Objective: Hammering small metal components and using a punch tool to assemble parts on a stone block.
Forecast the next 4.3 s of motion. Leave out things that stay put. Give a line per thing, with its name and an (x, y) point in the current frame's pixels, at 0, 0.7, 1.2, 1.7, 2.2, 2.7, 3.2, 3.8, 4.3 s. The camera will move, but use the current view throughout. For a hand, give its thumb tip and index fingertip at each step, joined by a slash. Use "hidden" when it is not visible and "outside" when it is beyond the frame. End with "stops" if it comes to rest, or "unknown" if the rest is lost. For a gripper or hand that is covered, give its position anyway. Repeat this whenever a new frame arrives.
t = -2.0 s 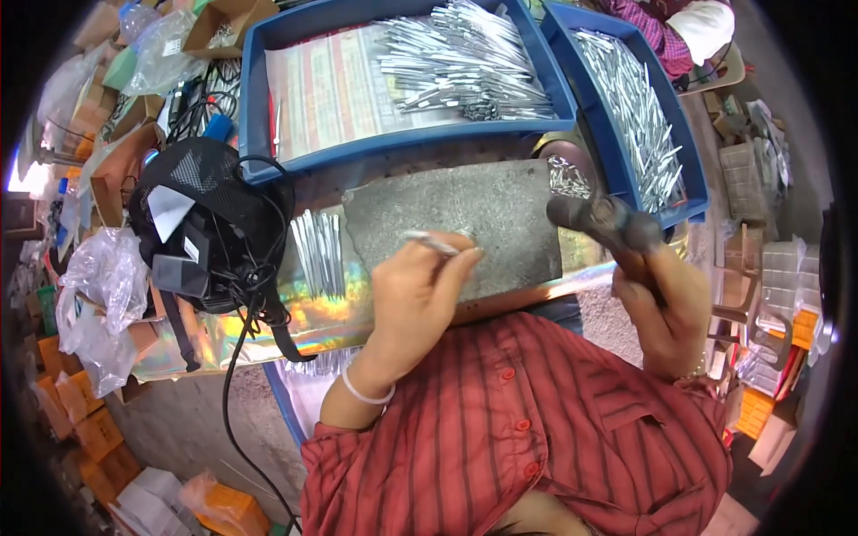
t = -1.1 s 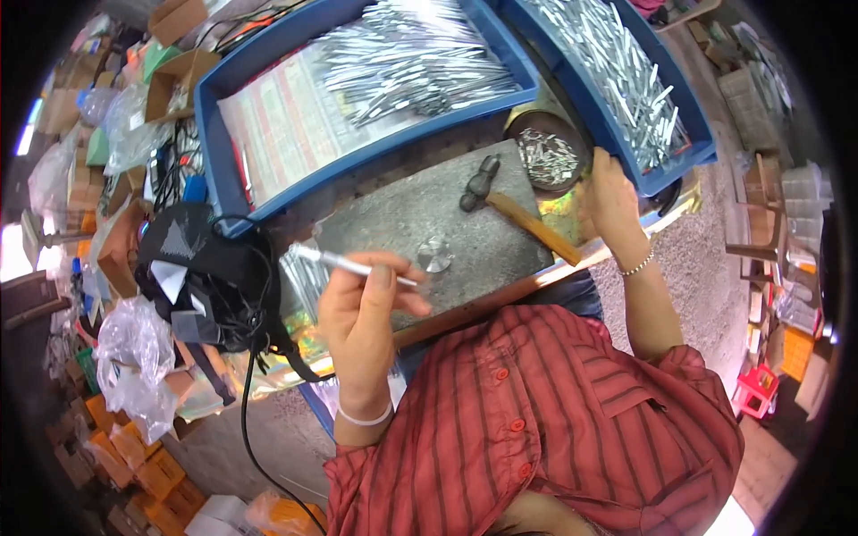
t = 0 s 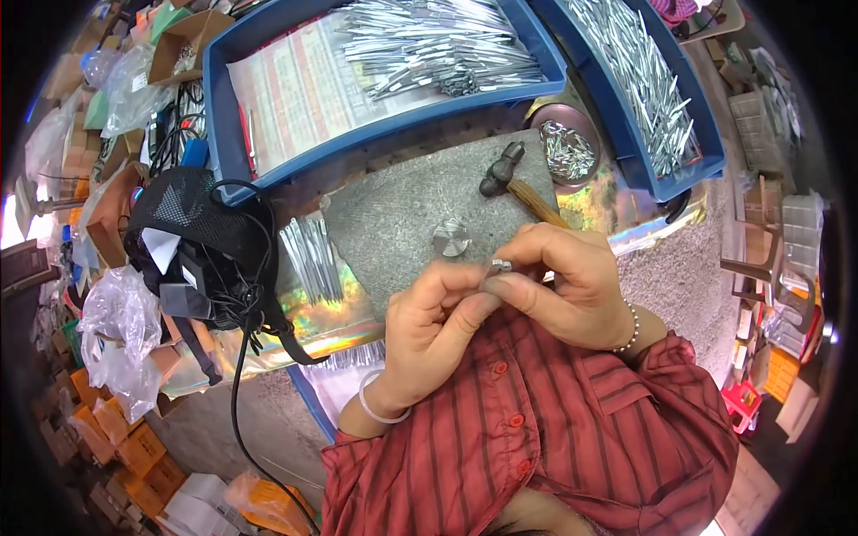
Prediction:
slim pointed silver compass leg: (496, 267) (491, 268) (491, 264) (510, 270) (513, 269) (517, 269) (530, 253) (444, 256) (484, 284)
silver compass leg with clamp screw: (507, 268) (503, 261) (501, 268) (519, 273) (521, 272) (525, 272) (576, 260) hidden hidden
left hand: (484, 299)/(486, 278) (495, 297)/(494, 282) (502, 250)/(492, 253) (525, 253)/(511, 254) (530, 251)/(514, 253) (535, 253)/(521, 253) (543, 258)/(534, 252) (428, 256)/(421, 243) (478, 314)/(472, 301)
right hand: (497, 286)/(505, 267) (496, 273)/(508, 262) (491, 199)/(502, 211) (519, 204)/(531, 218) (523, 205)/(534, 222) (531, 209)/(531, 217) (585, 197)/(578, 204) (598, 211)/(595, 184) (483, 268)/(491, 261)

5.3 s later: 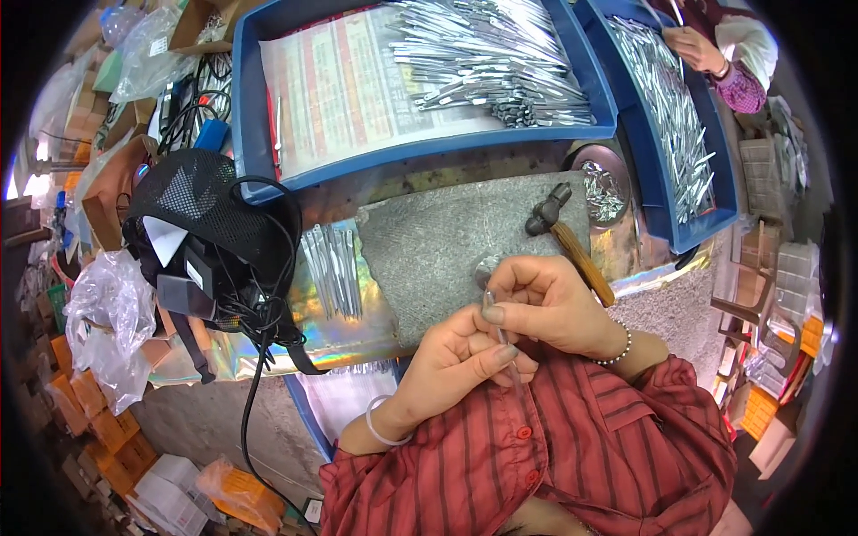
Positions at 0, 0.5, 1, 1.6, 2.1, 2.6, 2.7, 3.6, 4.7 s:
slim pointed silver compass leg: (501, 335) (508, 333) (514, 324) (515, 328) (504, 337) (497, 348) (494, 347) (476, 315) hidden
left hand: (504, 348)/(511, 331) (509, 343)/(515, 329) (517, 350)/(501, 329) (520, 345)/(515, 334) (505, 343)/(511, 335) (498, 350)/(507, 338) (493, 349)/(503, 334) (479, 325)/(482, 316) (335, 259)/(315, 249)
right hand: (491, 315)/(496, 310) (497, 313)/(500, 306) (522, 294)/(511, 296) (516, 301)/(517, 300) (496, 310)/(507, 308) (485, 321)/(497, 314) (479, 319)/(493, 313) (460, 285)/(471, 286) (578, 260)/(582, 224)

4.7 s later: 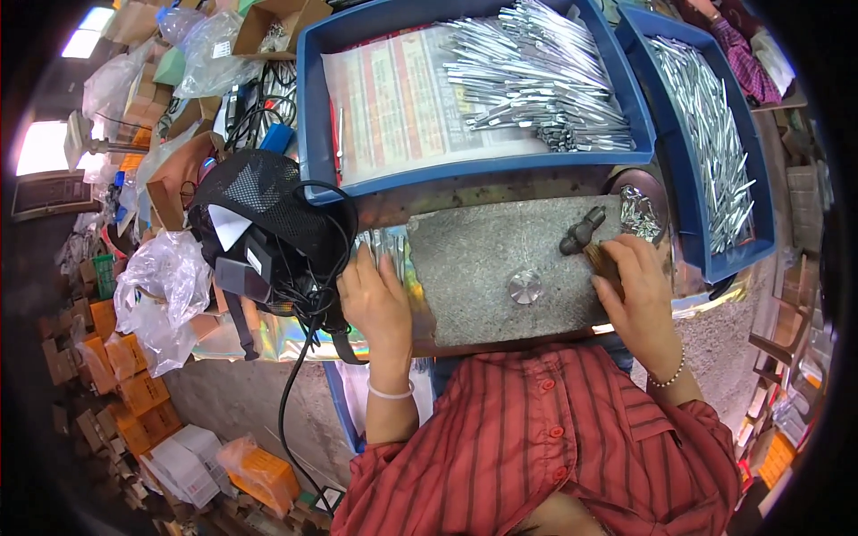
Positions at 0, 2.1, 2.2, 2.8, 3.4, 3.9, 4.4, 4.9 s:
ball-peen hammer with wooden handle: (599, 259) (597, 276) (597, 277) (600, 273) (655, 243) (613, 290) (644, 216) (655, 208)
slim pointed silver compass leg: hidden hidden hidden hidden (592, 289) (510, 327) (502, 314) (485, 310)
left hand: (386, 260)/(369, 249) (448, 63)/(442, 57) (452, 68)/(446, 63) (471, 112)/(457, 108) (552, 317)/(555, 304) (515, 328)/(527, 320) (508, 310)/(508, 300) (502, 301)/(503, 293)
right hand: (609, 282)/(614, 246) (604, 292)/(609, 280) (604, 292)/(609, 280) (604, 292)/(609, 280) (625, 271)/(623, 258) (591, 307)/(580, 307) (646, 227)/(652, 206) (648, 214)/(660, 218)

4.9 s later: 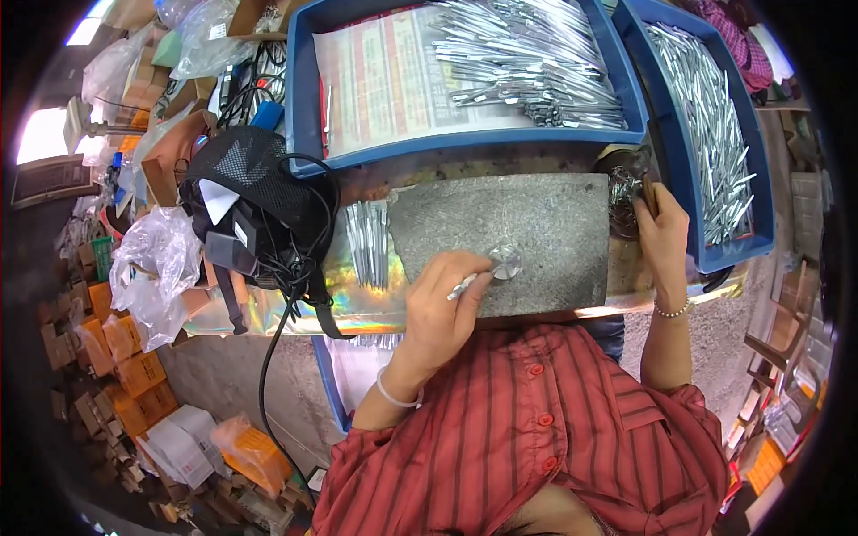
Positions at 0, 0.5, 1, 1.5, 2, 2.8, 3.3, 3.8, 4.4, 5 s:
ball-peen hammer with wooden handle: (648, 192) (668, 180) (609, 246) (590, 247) (588, 263) (591, 250) (579, 259) stops
slim pointed silver compass leg: (464, 284) (432, 276) (472, 255) (500, 260) (496, 266) (432, 260) (435, 268) (439, 270) (448, 268) (441, 274)
small metal needle pin: hidden hidden hidden (544, 284) (538, 285) (492, 273) (492, 269) (492, 269) hidden hidden
left hand: (482, 275)/(482, 268) (469, 284)/(465, 263) (493, 274)/(499, 257) (507, 271)/(519, 263) (501, 272)/(518, 264) (461, 266)/(463, 258) (480, 270)/(479, 263) stops
right hand: (640, 197)/(652, 201) (652, 192)/(654, 198) (577, 279)/(584, 268) (560, 281)/(553, 273) (545, 287)/(550, 272) (584, 273)/(577, 235) (563, 284)/(563, 263) stops

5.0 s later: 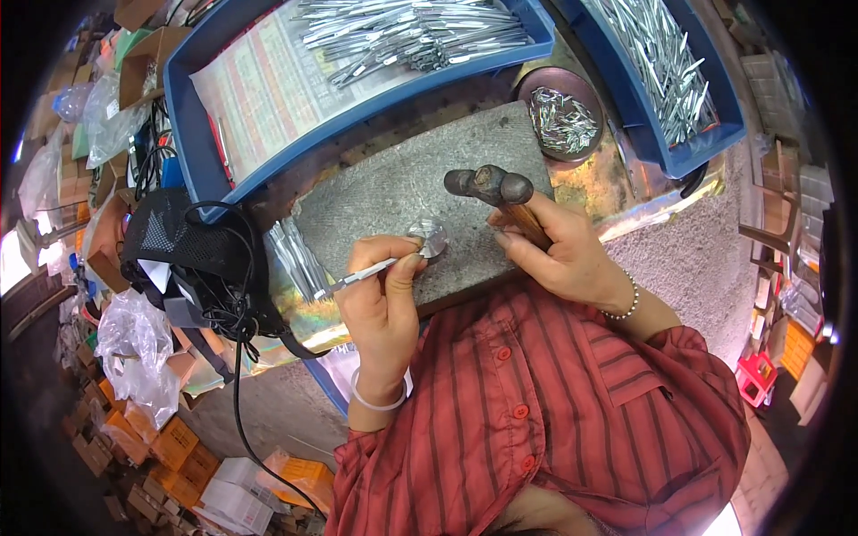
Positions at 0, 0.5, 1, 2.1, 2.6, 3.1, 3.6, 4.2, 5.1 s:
ball-peen hammer with wooden handle: (515, 212) (493, 212) (434, 307) (545, 298) (575, 282) (558, 189) (516, 175) stops
silver compass leg with clamp screw: hidden hidden hidden hidden hidden hidden (630, 160) (591, 189) (467, 274)
slim pointed silver compass leg: (365, 273) (411, 280) hidden hidden hidden (297, 267) (310, 249) (364, 263) (462, 266)
small metal needle pin: hidden hidden hidden hidden hidden (382, 276) (397, 268) hidden hidden
left hand: (409, 256)/(408, 251) (419, 265)/(426, 249) (441, 267)/(439, 256) (420, 256)/(433, 249) (430, 253)/(432, 253) (334, 268)/(350, 260) (361, 261)/(358, 231) (404, 279)/(392, 241) (450, 303)/(451, 280)
right hand: (505, 238)/(507, 218) (497, 246)/(490, 219) (444, 345)/(423, 327) (567, 350)/(527, 305) (592, 351)/(576, 325) (581, 242)/(566, 178) (625, 176)/(628, 140) (623, 179)/(628, 160) (453, 296)/(456, 271)

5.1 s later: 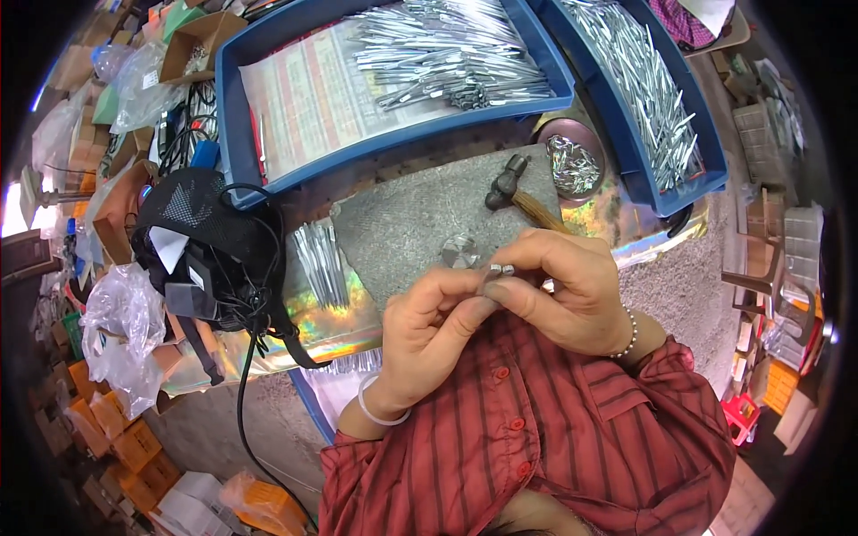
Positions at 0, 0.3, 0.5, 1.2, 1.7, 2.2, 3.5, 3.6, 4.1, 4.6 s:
silver compass leg with clamp screw: (508, 271) (506, 275) (505, 272) (513, 278) (537, 280) (569, 268) hidden hidden hidden hidden
slim pointed silver compass leg: (496, 271) (496, 276) (494, 272) (503, 274) (530, 275) (565, 262) (477, 277) (473, 280) (470, 267) (513, 244)
left hand: (483, 303)/(486, 282) (486, 307)/(485, 285) (493, 307)/(489, 293) (522, 260)/(507, 262) (554, 261)/(536, 260) (585, 260)/(562, 260) (474, 316)/(462, 298) (472, 308)/(464, 290) (477, 292)/(476, 275) (517, 271)/(515, 256)
right hand: (494, 288)/(499, 268) (492, 295)/(496, 271) (495, 290)/(502, 272) (500, 209)/(514, 223) (538, 209)/(545, 225) (588, 202)/(582, 212) (475, 269)/(476, 268) (466, 256)/(466, 259) (453, 239)/(454, 248) (503, 211)/(500, 218)

